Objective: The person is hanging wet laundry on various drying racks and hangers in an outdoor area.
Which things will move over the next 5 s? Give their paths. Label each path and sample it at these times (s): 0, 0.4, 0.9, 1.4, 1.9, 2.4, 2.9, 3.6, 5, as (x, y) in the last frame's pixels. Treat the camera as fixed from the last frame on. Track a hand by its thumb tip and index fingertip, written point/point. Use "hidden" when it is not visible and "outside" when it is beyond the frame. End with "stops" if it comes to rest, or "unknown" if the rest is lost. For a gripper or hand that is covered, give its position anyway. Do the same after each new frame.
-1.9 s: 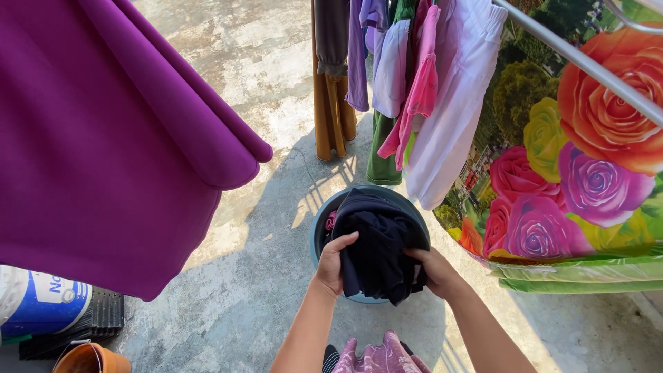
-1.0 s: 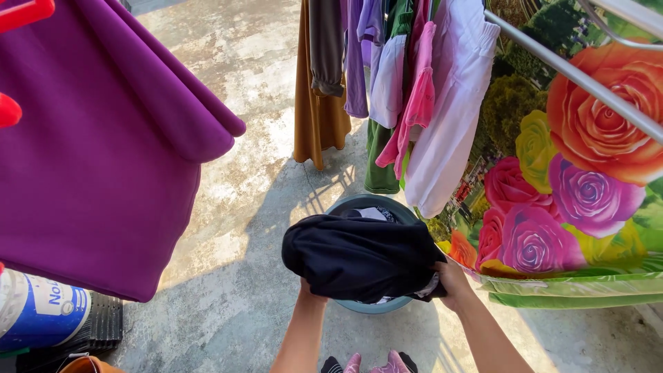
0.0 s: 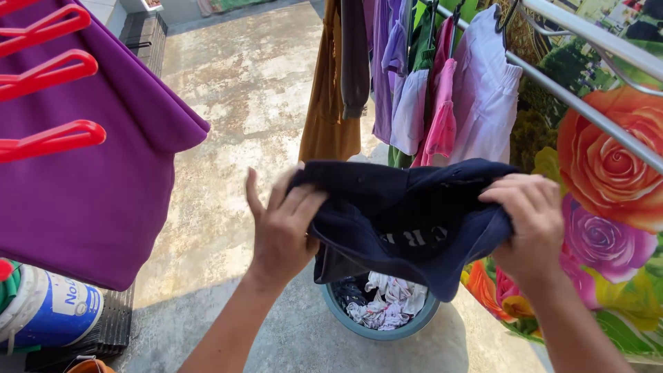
navy shirt with white lettering: (406, 223) (393, 255) (367, 272) (402, 255) (402, 267) (408, 240) (444, 250) (443, 263) outside
left hand: (308, 212)/(316, 197) (362, 217)/(358, 216) (411, 215)/(405, 218) (388, 211)/(394, 216) (401, 224)/(401, 222) (433, 256)/(419, 226) (386, 257)/(367, 239) (423, 258)/(439, 267) (432, 278)/(432, 245)
right hand: (480, 222)/(475, 203) (465, 190)/(450, 175) (387, 249)/(392, 235) (421, 224)/(422, 221) (427, 240)/(417, 225) (443, 261)/(459, 216) (468, 206)/(465, 187) (459, 250)/(456, 233) outside

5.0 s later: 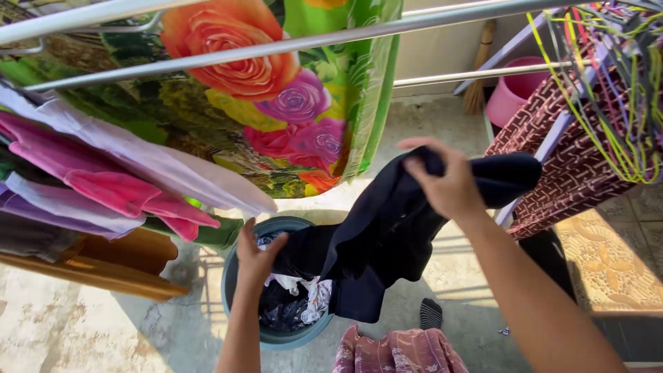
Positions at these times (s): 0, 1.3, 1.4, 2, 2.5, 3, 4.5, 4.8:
navy shirt with white lettering: (388, 230) (405, 228) (401, 233) (355, 189) (320, 205) (317, 196) (210, 273) (180, 290)
yellow-green wire hanger: hidden (583, 132) (579, 109) (454, 163) (364, 131) (312, 149) (79, 250) (27, 254)
left hand: (282, 243)/(258, 222) (442, 166)/(435, 180) (430, 166)/(421, 184) (403, 154)/(390, 161) (335, 114)/(324, 108) (270, 150)/(259, 152) (78, 269)/(88, 270) (21, 276)/(27, 270)
right hand: (413, 163)/(406, 147) (604, 140)/(605, 144) (600, 140)/(603, 142) (448, 154)/(442, 153) (432, 159)/(430, 131) (398, 135)/(386, 136) (147, 245)/(127, 205) (170, 265)/(159, 249)

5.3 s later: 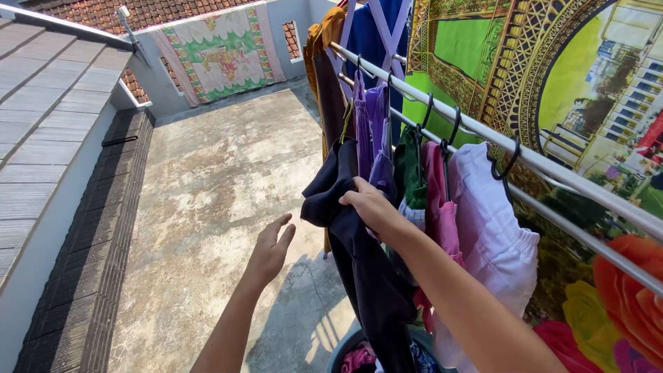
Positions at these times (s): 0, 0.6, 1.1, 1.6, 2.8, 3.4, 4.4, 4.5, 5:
navy shirt with white lettering: (360, 249) (332, 145) (341, 149) (370, 186) stops
yellow-green wire hanger: (343, 140) (350, 69) (352, 85) hidden hidden hidden hidden hidden hidden
black shorts: hidden hidden (349, 324) (349, 324) (365, 346) (388, 347) outside outside hidden
left hand: (293, 227)/(290, 215) (259, 213)/(262, 214) (311, 250)/(312, 249) (349, 357)/(342, 351) outside outside outside outside outside
right hand: (344, 199)/(341, 194) (343, 114)/(346, 112) (347, 212)/(350, 201) outside/(392, 368) outside outside outside/(476, 372) outside outside

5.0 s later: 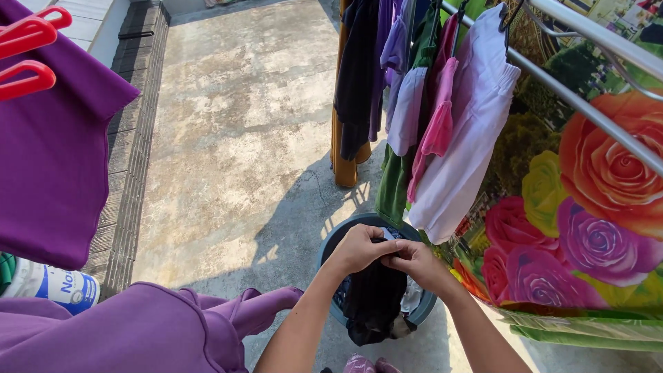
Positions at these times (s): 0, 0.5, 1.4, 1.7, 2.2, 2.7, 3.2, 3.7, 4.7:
black shorts: (373, 295) (353, 296) (345, 284) (345, 287) (346, 293) (348, 288) (342, 289) (337, 282) (336, 268)
left hand: (394, 243)/(382, 250) (374, 261)/(370, 269) (363, 277)/(361, 257) (356, 250)/(366, 238) (356, 245)/(362, 242) (354, 244)/(362, 246) (357, 259)/(358, 259) (370, 283)/(374, 270) (338, 253)/(337, 248)
right hand: (386, 257)/(381, 249) (390, 245)/(395, 254) (405, 246)/(394, 239) (389, 269)/(389, 256) (382, 276)/(377, 261) (388, 273)/(381, 252) (389, 264)/(383, 250) (392, 263)/(392, 248) (421, 243)/(424, 238)

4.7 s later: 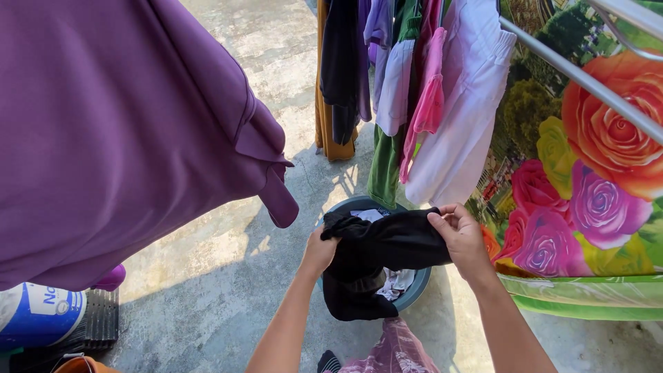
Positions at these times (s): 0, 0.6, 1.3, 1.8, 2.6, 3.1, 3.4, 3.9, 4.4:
black shorts: (373, 254) (403, 236) (396, 241) (401, 263) (392, 263) (392, 268) (407, 266) (389, 255) (389, 244)
left hand: (344, 236)/(342, 231) (315, 247)/(312, 240) (390, 220)/(394, 210) (351, 221)/(361, 219) (381, 230)/(388, 231) (373, 239)/(381, 240) (390, 269)/(391, 250) (374, 232)/(390, 231) (398, 232)/(401, 225)
right hand: (432, 218)/(434, 213) (479, 196)/(469, 189) (435, 244)/(452, 200) (431, 220)/(422, 200) (410, 264)/(406, 245) (402, 271)/(399, 253) (426, 242)/(420, 238) (418, 246)/(428, 224) (411, 237)/(401, 224)

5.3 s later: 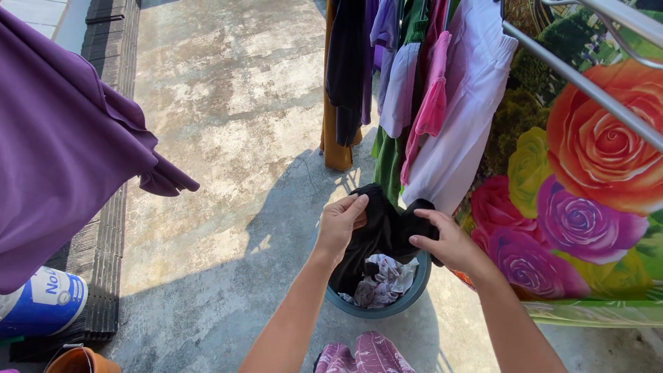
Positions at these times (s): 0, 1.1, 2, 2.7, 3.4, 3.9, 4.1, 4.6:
black shorts: (378, 233) (392, 243) (386, 257) (388, 255) (460, 306) outside outside outside
left hand: (362, 198)/(369, 207) (361, 202)/(355, 200) (345, 207)/(346, 183) (353, 198)/(355, 185) (410, 259)/(419, 259) outside outside outside
right hand: (413, 238)/(418, 210) (430, 235)/(426, 226) (429, 228)/(429, 213) (452, 243)/(450, 220) (593, 322)/(593, 296) outside outside outside

